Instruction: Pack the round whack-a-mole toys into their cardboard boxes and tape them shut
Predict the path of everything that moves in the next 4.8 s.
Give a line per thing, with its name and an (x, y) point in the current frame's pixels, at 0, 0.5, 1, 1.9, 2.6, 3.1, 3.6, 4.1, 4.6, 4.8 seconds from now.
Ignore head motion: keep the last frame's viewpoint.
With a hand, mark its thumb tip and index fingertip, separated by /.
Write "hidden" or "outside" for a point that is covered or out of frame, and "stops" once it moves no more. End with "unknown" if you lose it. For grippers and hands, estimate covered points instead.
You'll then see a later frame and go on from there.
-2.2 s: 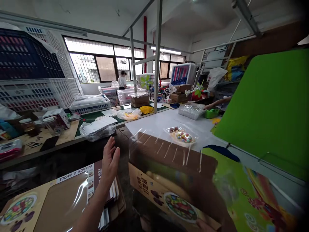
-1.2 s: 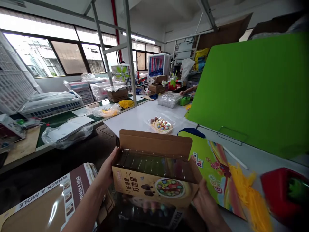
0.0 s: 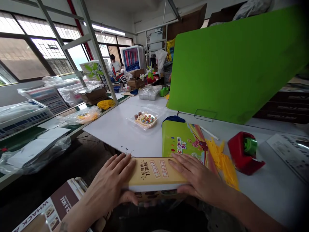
whack-a-mole cardboard box: (152, 179) (156, 182) (154, 183) (143, 181) (146, 176) (147, 177) (149, 175) (153, 178) (149, 178) (148, 178)
piece of clear tape: hidden hidden hidden hidden hidden (258, 167) (204, 171) (170, 185) (171, 185) (169, 188)
left hand: (137, 200)/(138, 160) (136, 200)/(142, 164) (133, 186)/(146, 167) (126, 180)/(136, 162) (145, 172)/(153, 166) (147, 177)/(155, 167) (150, 175)/(156, 169) (161, 188)/(166, 183) (166, 191)/(168, 179) (162, 183)/(163, 173)
right hand: (177, 190)/(167, 161) (183, 184)/(170, 166) (184, 184)/(169, 166) (183, 177)/(169, 168) (264, 155)/(266, 161) (261, 160)/(259, 166) (212, 173)/(213, 180) (173, 189)/(175, 196) (166, 187)/(168, 192) (170, 193)/(170, 196)

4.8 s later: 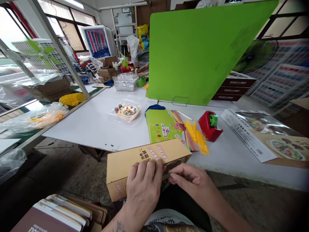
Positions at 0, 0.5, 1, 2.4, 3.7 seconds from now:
whack-a-mole cardboard box: (146, 168) (148, 167) (157, 179) (163, 176) (163, 178)
yellow plastic handle: hidden hidden (201, 139) (177, 159) (181, 163)
left hand: (160, 168)/(160, 159) (125, 179)/(109, 162) (137, 198)/(132, 161) (144, 163)/(141, 159) (143, 163)/(141, 162)
right hand: (170, 174)/(169, 177) (184, 152)/(178, 146) (203, 139)/(198, 140) (190, 153)/(180, 156) (176, 157)/(172, 164)

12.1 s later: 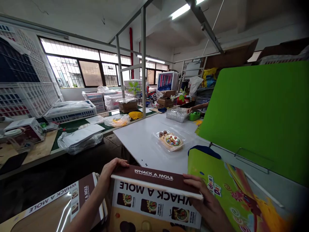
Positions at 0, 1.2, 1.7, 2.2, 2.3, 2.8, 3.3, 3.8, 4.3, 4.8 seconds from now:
whack-a-mole cardboard box: (155, 203) (152, 221) (156, 218) (156, 207) (157, 200) (156, 200) (156, 199) (159, 209) stops
piece of clear tape: hidden hidden hidden hidden hidden hidden outside (173, 200) (169, 191) (170, 191)
left hand: (120, 161)/(124, 167) (128, 188)/(136, 168) (161, 190)/(175, 180) (164, 191)/(179, 180) (166, 190)/(181, 179) (166, 190)/(181, 179) (166, 189)/(178, 175) (163, 189)/(172, 182) (166, 193)/(173, 185) (168, 186)/(171, 187)
right hand: (191, 196)/(186, 181) (192, 203)/(186, 183) (197, 205)/(193, 189) (245, 217)/(242, 208) outside unknown

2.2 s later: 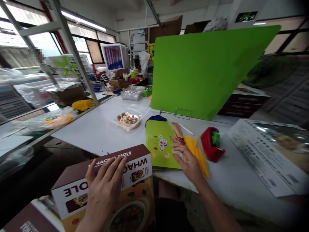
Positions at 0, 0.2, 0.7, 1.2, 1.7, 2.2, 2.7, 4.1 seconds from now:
whack-a-mole cardboard box: (109, 193) (109, 187) (108, 187) (108, 187) (112, 193) (110, 194) (109, 196) (137, 122)
piece of clear tape: hidden hidden hidden (201, 159) (123, 177) (119, 172) (120, 170) hidden
left hand: (118, 173)/(129, 156) (121, 170)/(129, 154) (120, 171)/(129, 155) (121, 169)/(127, 152) (115, 173)/(123, 161) (117, 175)/(122, 164) (119, 167)/(122, 166) (84, 168)/(98, 159)
right hand: (176, 154)/(175, 149) (215, 146)/(215, 145) unknown

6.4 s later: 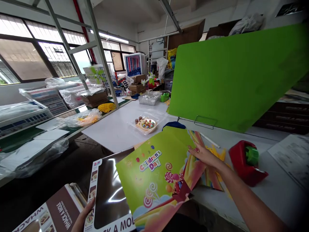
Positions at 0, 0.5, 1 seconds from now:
whack-a-mole cardboard box: (113, 190) (123, 184) (130, 190)
green Children's Day card: (159, 174) (182, 166) (204, 157)
left hand: (98, 197)/(104, 195) (93, 197)/(96, 196) (86, 202)/(91, 199)

